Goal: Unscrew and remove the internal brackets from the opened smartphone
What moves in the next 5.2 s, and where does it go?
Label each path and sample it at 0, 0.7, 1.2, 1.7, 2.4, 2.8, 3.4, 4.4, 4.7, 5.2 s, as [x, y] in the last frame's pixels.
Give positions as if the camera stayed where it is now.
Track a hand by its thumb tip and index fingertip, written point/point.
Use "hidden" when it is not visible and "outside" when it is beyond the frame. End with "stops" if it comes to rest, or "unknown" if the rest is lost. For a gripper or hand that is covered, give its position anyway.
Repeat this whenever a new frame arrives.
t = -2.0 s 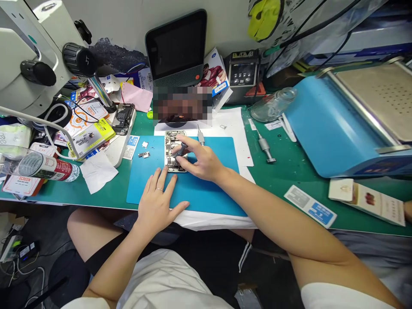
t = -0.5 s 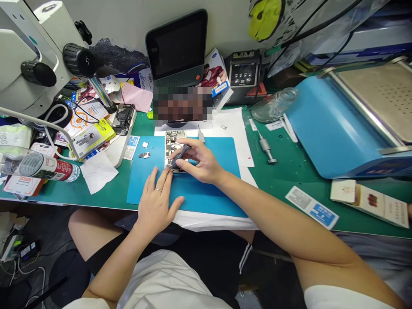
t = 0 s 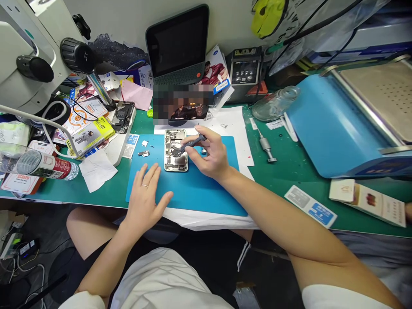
dark gray precision screwdriver: [191, 142] [189, 144] [188, 145] [189, 145] [189, 145] [189, 145] [189, 144] [192, 143] [198, 138] [172, 148]
left hand: [170, 191]/[164, 166] [162, 180]/[156, 162] [162, 180]/[155, 161] [162, 180]/[155, 162] [163, 180]/[156, 163] [160, 179]/[155, 164] [161, 179]/[153, 162] [162, 179]/[151, 159] [161, 182]/[159, 170] [178, 191]/[170, 169]
right hand: [188, 150]/[194, 129] [185, 152]/[189, 132] [184, 153]/[187, 132] [184, 152]/[187, 132] [185, 150]/[188, 130] [185, 151]/[188, 130] [185, 150]/[188, 131] [186, 151]/[193, 126] [191, 146]/[198, 123] [171, 154]/[167, 137]

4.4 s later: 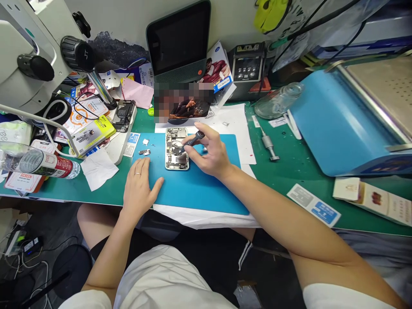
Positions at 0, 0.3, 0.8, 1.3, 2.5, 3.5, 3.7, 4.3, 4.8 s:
dark gray precision screwdriver: [192, 141] [198, 136] [173, 146] stops
left hand: [162, 177]/[151, 158] [161, 180]/[159, 169] [179, 189]/[170, 167] stops
right hand: [186, 149]/[193, 124] [191, 144]/[199, 121] [172, 153]/[167, 135] [169, 156]/[168, 140] [169, 155]/[167, 138] stops

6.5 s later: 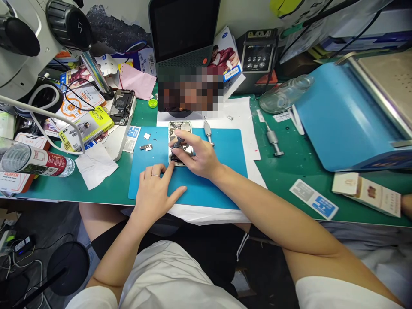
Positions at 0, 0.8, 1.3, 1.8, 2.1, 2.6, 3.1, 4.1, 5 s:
right hand: [174, 152]/[174, 132] [173, 154]/[171, 137] [175, 151]/[171, 133] [169, 159]/[170, 143] [174, 153]/[171, 139] [175, 152]/[173, 136] [173, 151]/[170, 133] [173, 151]/[172, 129] [174, 151]/[173, 130]

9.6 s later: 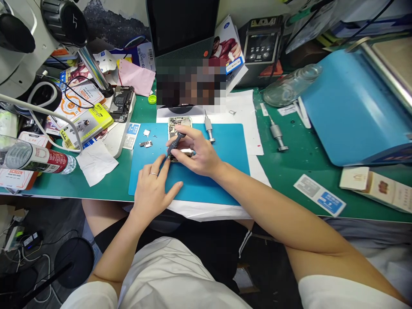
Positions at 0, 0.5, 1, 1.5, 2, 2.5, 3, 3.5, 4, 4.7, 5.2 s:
dark gray precision screwdriver: [174, 143] [188, 134] [196, 131] [222, 113] [226, 126] [224, 128] [222, 129] [223, 134] stops
silver precision screwdriver with teal ring: [209, 125] [209, 125] [209, 125] [209, 125] [209, 125] [210, 122] [208, 124] [222, 121] [219, 124] [219, 119] [214, 116]
left hand: [180, 181]/[170, 158] [178, 176]/[167, 156] [177, 177]/[167, 157] [176, 177]/[167, 158] [176, 177]/[167, 158] [176, 177]/[167, 159] [175, 177]/[171, 161] [175, 177]/[172, 161] [177, 180]/[174, 159] [172, 180]/[176, 164] [170, 179]/[174, 168]
right hand: [174, 152]/[173, 129] [181, 144]/[186, 119] [187, 141]/[191, 113] [210, 123]/[205, 103] [219, 126]/[213, 115] [206, 126]/[211, 131] [209, 129]/[213, 134] [214, 119]/[214, 128] [212, 116]/[212, 126] [200, 120]/[205, 103] [202, 124]/[204, 99]

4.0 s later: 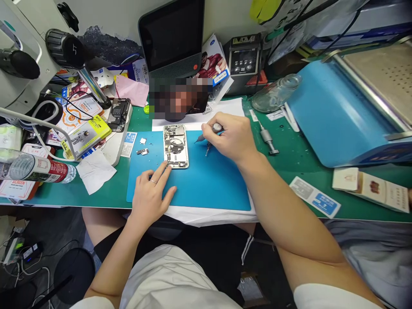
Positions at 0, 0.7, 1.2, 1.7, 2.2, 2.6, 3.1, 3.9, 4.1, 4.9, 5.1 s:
silver precision screwdriver with teal ring: [207, 133] [207, 129] [202, 126] [203, 125] [172, 150] [181, 143] [204, 124] [192, 127] stops
left hand: [173, 186]/[170, 166] [169, 186]/[172, 170] [166, 186]/[170, 175] [164, 185]/[169, 175] [164, 184]/[168, 177] [158, 177]/[162, 172] [177, 153]/[175, 140] [174, 151]/[173, 147] stops
right hand: [203, 125]/[204, 134] [192, 129]/[196, 114] [194, 132]/[196, 110] [197, 129]/[199, 107] [169, 156]/[171, 151] [176, 149]/[179, 138] [196, 134]/[209, 109] [190, 137]/[201, 119] stops

